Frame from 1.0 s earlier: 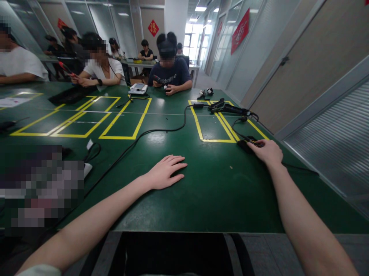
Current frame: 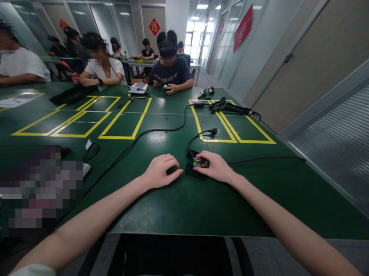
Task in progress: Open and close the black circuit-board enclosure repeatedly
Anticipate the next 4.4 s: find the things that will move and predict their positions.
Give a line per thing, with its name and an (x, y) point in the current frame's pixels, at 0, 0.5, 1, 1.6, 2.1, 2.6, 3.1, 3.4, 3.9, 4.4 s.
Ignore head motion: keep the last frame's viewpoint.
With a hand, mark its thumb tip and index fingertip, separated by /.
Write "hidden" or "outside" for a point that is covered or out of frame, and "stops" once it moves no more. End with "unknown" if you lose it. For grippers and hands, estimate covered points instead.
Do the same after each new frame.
green circuit board with power cord: (201, 163) (187, 180) (185, 176) (184, 173) (184, 172) (183, 171) (185, 177) (184, 183) (183, 176) (183, 174)
black enclosure lid: (194, 156) (189, 159) (184, 162) stops
black enclosure base: (195, 172) (186, 196) (186, 194) (185, 184) (185, 184) (185, 184) (185, 184) (185, 184) (184, 180) (184, 177)
left hand: (182, 172)/(180, 171) (187, 192)/(183, 177) (185, 189)/(188, 170) (178, 170)/(179, 170) (174, 171)/(176, 171) (174, 169)/(175, 168) (175, 176)/(174, 175) (174, 182)/(173, 182) (173, 176)/(173, 176) (172, 173)/(173, 173)
right hand: (194, 168)/(195, 161) (184, 186)/(181, 179) (181, 180)/(181, 174) (187, 177)/(183, 173) (195, 174)/(195, 170) (196, 172)/(199, 173) (196, 177)/(194, 177) (194, 183)/(192, 183) (194, 177)/(192, 177) (194, 175)/(194, 176)

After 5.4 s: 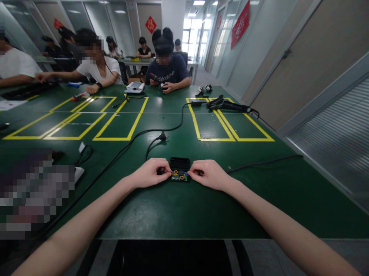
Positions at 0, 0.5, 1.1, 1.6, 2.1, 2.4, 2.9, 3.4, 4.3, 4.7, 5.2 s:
black enclosure lid: (180, 163) (180, 163) (180, 167) (181, 166) (181, 168) (181, 176) (181, 177) (183, 176) (182, 172) stops
left hand: (170, 174)/(167, 177) (169, 174)/(177, 161) (172, 174)/(175, 164) (174, 166)/(174, 160) (175, 165)/(176, 166) (175, 169)/(175, 173) (177, 176)/(179, 177) (178, 181)/(182, 175) (180, 178)/(184, 168) (178, 173)/(184, 165) (184, 176)/(185, 165)
right hand: (189, 173)/(193, 178) (187, 162)/(186, 156) (186, 171)/(186, 166) (188, 171)/(189, 165) (189, 176)/(191, 169) (189, 176)/(192, 174) (185, 176)/(189, 181) (185, 181)/(186, 177) (182, 178)/(179, 169) (192, 162)/(186, 161) (185, 176)/(181, 168)

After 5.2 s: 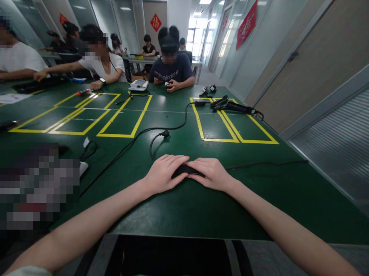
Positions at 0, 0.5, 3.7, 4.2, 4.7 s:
black enclosure lid: (185, 169) (190, 170) (258, 141) hidden hidden
black enclosure base: (185, 173) (190, 174) (257, 145) hidden hidden
left hand: (187, 175)/(188, 164) (185, 175)/(184, 169) (181, 177)/(184, 178) stops
right hand: (188, 175)/(183, 167) (187, 176)/(183, 168) (254, 144)/(256, 139) unknown

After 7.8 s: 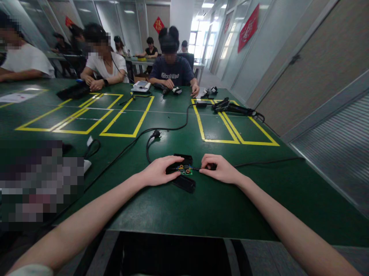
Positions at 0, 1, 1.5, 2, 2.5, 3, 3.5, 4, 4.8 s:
green circuit board with power cord: (184, 169) (181, 169) (181, 167) (181, 167) (183, 169) (182, 179) (182, 171) stops
black enclosure base: (184, 184) (184, 184) (184, 184) (184, 184) (184, 184) (184, 184) (183, 174) stops
left hand: (179, 174)/(185, 161) (179, 173)/(184, 163) (175, 170)/(182, 162) (165, 169)/(166, 168) (167, 169)/(169, 169) (168, 175)/(171, 177) (170, 169)/(174, 168) (172, 169)/(173, 172) (173, 170)/(170, 173)
right hand: (198, 170)/(204, 173) (195, 169)/(200, 171) (197, 168)/(202, 170) (197, 168)/(200, 169) (197, 170)/(190, 169) (194, 178)/(188, 177) (196, 169)/(190, 170) (194, 171)/(192, 172) (193, 171)/(191, 174)

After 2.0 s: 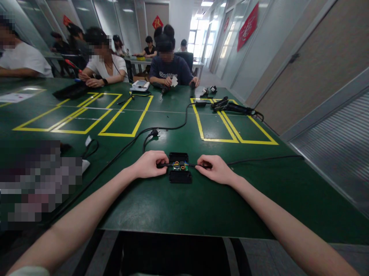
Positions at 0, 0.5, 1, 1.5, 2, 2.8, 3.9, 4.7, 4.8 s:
green circuit board with power cord: (180, 166) (182, 169) (181, 179) (181, 170) stops
left hand: (164, 168)/(165, 168) (166, 168)/(168, 169) (167, 175)/(169, 176) (169, 168)/(173, 167) (171, 169)/(172, 172) (171, 169)/(169, 172) (172, 169)/(179, 156) stops
right hand: (196, 167)/(199, 169) (195, 169)/(189, 168) (193, 177)/(187, 177) (195, 168)/(189, 169) (193, 171)/(191, 172) (192, 171)/(190, 173) (193, 162)/(190, 159) (191, 163)/(189, 155) (191, 163)/(189, 155)

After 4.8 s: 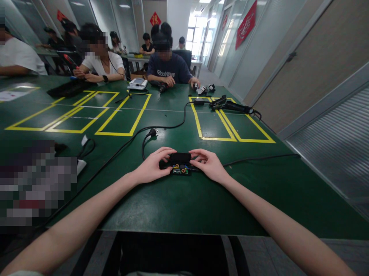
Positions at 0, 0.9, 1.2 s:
black enclosure lid: (180, 158) (182, 168) (181, 168)
left hand: (170, 168)/(178, 155) (170, 175)/(176, 168) (172, 175)/(175, 169)
right hand: (189, 162)/(187, 154) (190, 162)/(187, 162) (190, 163)/(187, 164)

